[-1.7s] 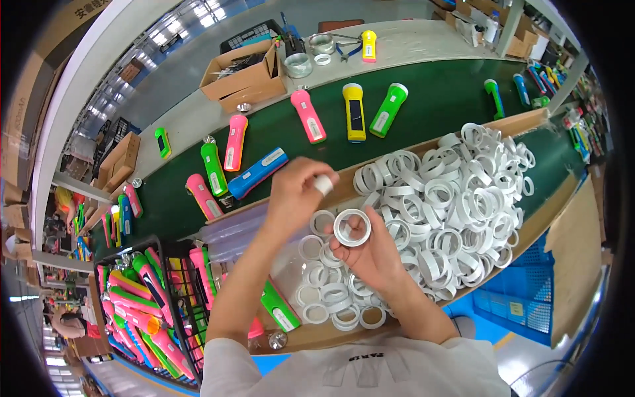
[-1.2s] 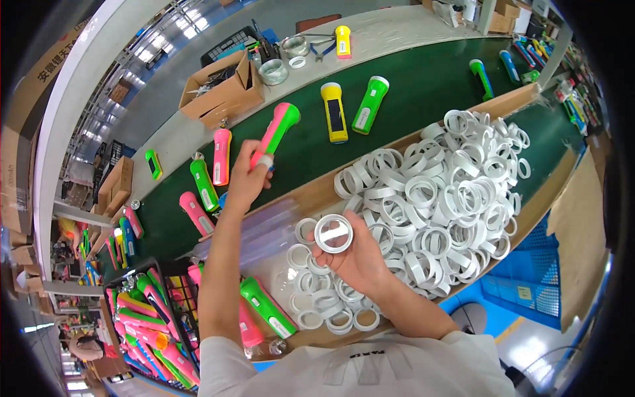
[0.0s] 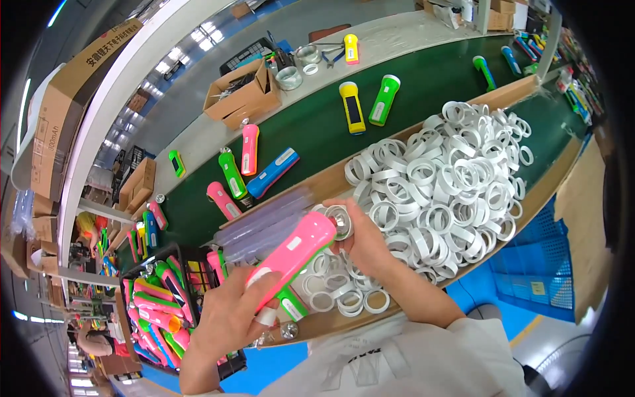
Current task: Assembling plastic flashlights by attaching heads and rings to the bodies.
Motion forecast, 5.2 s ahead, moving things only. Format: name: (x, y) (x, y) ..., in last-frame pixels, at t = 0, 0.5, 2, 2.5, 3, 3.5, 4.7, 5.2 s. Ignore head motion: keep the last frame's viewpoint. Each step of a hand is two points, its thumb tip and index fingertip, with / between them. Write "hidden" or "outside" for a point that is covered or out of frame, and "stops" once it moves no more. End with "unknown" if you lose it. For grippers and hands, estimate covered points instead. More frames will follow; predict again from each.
pink and green flashlight: (293, 255) (306, 261) (328, 288) (329, 269) (295, 137) (321, 97) stops
blue and pink flashlight: (273, 173) (273, 173) (273, 173) (273, 173) (273, 173) (273, 173) (273, 173) (299, 145)
white plastic ring: (338, 222) hidden (327, 248) (327, 235) (299, 118) (335, 82) stops
left hand: (273, 302)/(276, 275) (303, 295)/(300, 261) (334, 339)/(366, 305) (347, 304)/(342, 275) (296, 160)/(286, 138) (311, 233)/(324, 220) (316, 215)/(319, 214) (288, 153)/(287, 151)
right hand: (352, 199)/(325, 206) (344, 223)/(325, 216) (361, 240)/(352, 238) (359, 221)/(345, 213) (323, 259)/(334, 238) (330, 252)/(331, 242) (326, 248)/(337, 204) (330, 245)/(335, 205)

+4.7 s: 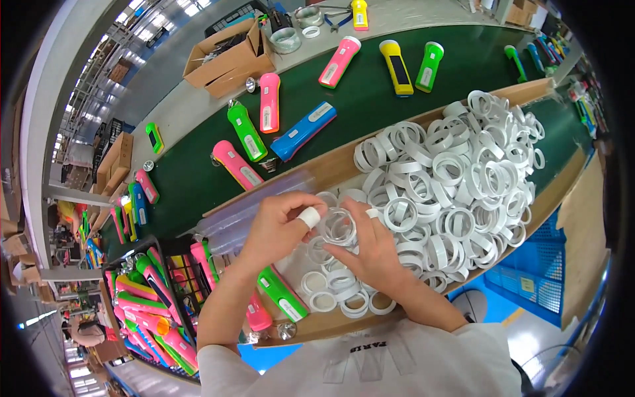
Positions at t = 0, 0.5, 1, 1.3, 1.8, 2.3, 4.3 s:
blue and pink flashlight: (304, 131) (297, 118) (285, 197) (245, 222) (260, 253) (259, 277) (322, 289)
white plastic ring: (338, 226) (346, 226) (337, 262) (327, 272) (323, 281) (335, 295) (340, 255)
left hand: (321, 211)/(324, 209) (284, 129)/(282, 127) (289, 239)/(286, 197) (255, 238)/(253, 213) (249, 257)/(269, 241) (307, 290)/(260, 262) (287, 293)/(318, 274)
right hand: (331, 248)/(348, 200) (336, 246)/(347, 201) (326, 273)/(339, 210) (326, 280)/(334, 223) (323, 281)/(322, 239) (329, 297)/(330, 244) (357, 227)/(322, 209)

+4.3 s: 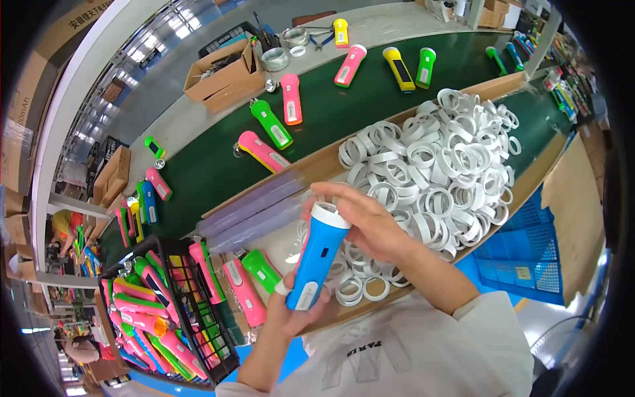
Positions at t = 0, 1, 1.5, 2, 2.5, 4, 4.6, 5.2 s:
blue and pink flashlight: (317, 258) (306, 332) (321, 323) (216, 163) (216, 190) stops
pink and yellow flashlight: (291, 99) (291, 99) (291, 99) (291, 99) (291, 99) (260, 231) (321, 316) (335, 289)
white plastic ring: (330, 214) (270, 332) (325, 267) (199, 153) (196, 182) stops
white plastic ring: hidden hidden hidden hidden (325, 206) (330, 203) (380, 292) (373, 263)
left hand: (284, 274)/(314, 260) (355, 341)/(362, 302) (333, 314)/(355, 283) (267, 194)/(270, 175) (276, 195)/(279, 186) (213, 282)/(210, 262) (290, 333)/(294, 290) (307, 314)/(308, 283)
right hand: (345, 196)/(314, 189) (355, 268)/(355, 260) (372, 219)/(339, 216) (308, 247)/(316, 226) (325, 227)/(320, 200) (327, 228)/(335, 178) (358, 326)/(334, 276) (359, 280)/(336, 243)

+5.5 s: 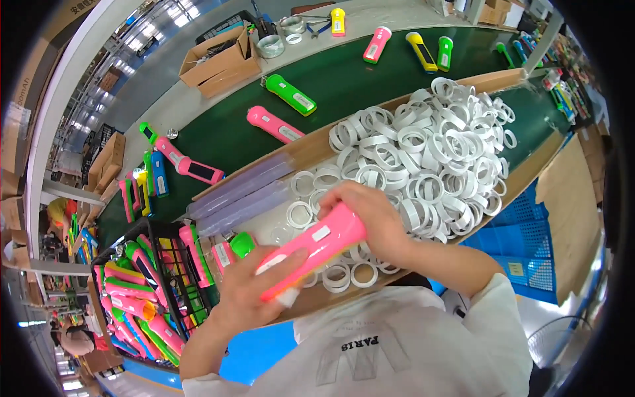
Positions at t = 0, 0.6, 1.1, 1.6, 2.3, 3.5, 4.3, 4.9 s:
pink and yellow flashlight: (313, 250) (311, 226) (308, 240) (317, 250) (330, 262) (323, 264) (307, 226) (255, 135)
white plastic ring: hidden hidden hidden (322, 200) (347, 228) (337, 217) (323, 187) (271, 121)
left hand: (296, 283)/(306, 252) (290, 260)/(298, 237) (306, 274)/(296, 238) (305, 276)/(322, 257) (336, 284)/(328, 264) (309, 297)/(336, 273) (311, 254)/(303, 226) (252, 160)/(254, 140)
right hand: (347, 195)/(327, 206) (341, 171)/(316, 184) (323, 196)/(323, 196) (331, 193)/(305, 176) (351, 235)/(354, 224) (365, 201)/(319, 204) (320, 184)/(309, 175) (300, 235)/(309, 220)

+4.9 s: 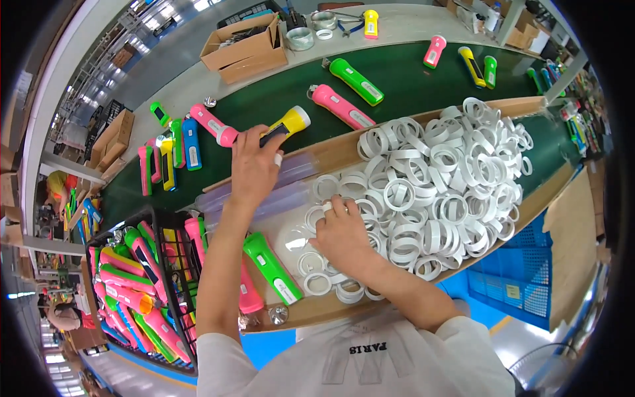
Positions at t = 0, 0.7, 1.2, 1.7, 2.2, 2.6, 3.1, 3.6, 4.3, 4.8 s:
pink and yellow flashlight: (280, 129) (297, 99) stops
green and yellow flashlight: (356, 81) (356, 81) (356, 81) (369, 70) (321, 141) (330, 262) (314, 291) (329, 262) (338, 261) (358, 299)
white plastic ring: (300, 116) (325, 98) stops
white plastic ring: hidden (342, 195) (353, 197) (361, 197) (356, 183) (342, 197) (354, 250) (351, 233) (347, 211) (356, 239)
left hand: (275, 155)/(281, 134) (303, 198)/(310, 189) (360, 173)/(359, 162) (384, 96)/(372, 90) (266, 211)/(260, 149) (264, 304)/(300, 287) (272, 316)/(283, 279) (294, 290)/(320, 272) (305, 271)/(322, 260) (334, 326)/(366, 300)
right hand: (316, 240)/(327, 224) (344, 222)/(347, 211) (356, 210)/(382, 159) (363, 212)/(387, 161) (362, 203)/(392, 154) (357, 222)/(371, 167) (361, 283)/(353, 224) (358, 205)/(335, 214) (373, 206)/(345, 194) (375, 248)/(369, 241)

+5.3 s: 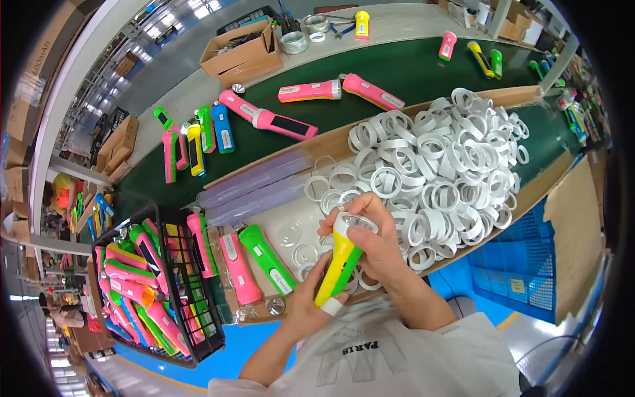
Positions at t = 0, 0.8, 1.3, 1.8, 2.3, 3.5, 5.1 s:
green and yellow flashlight: (341, 263) (315, 201) (323, 204) (284, 118) stops
pink and yellow flashlight: (373, 92) (373, 92) (373, 92) (373, 92) (373, 92) (286, 152) (303, 250)
white plastic ring: (356, 224) (334, 183) (344, 180) (301, 109) stops
white plastic ring: hidden hidden hidden (342, 178) (348, 174) (355, 172) hidden
left hand: (345, 294)/(326, 251) (311, 243)/(300, 198) (319, 239)/(306, 199) (319, 163)/(326, 155) (314, 155)/(313, 146) (267, 214)/(257, 127) (280, 277)/(312, 248)
right hand: (352, 230)/(355, 216) (354, 174)/(347, 150) (332, 178)/(339, 154) (335, 218)/(338, 209) (343, 197)/(356, 151) (347, 197)/(364, 148) (323, 209)/(307, 214)

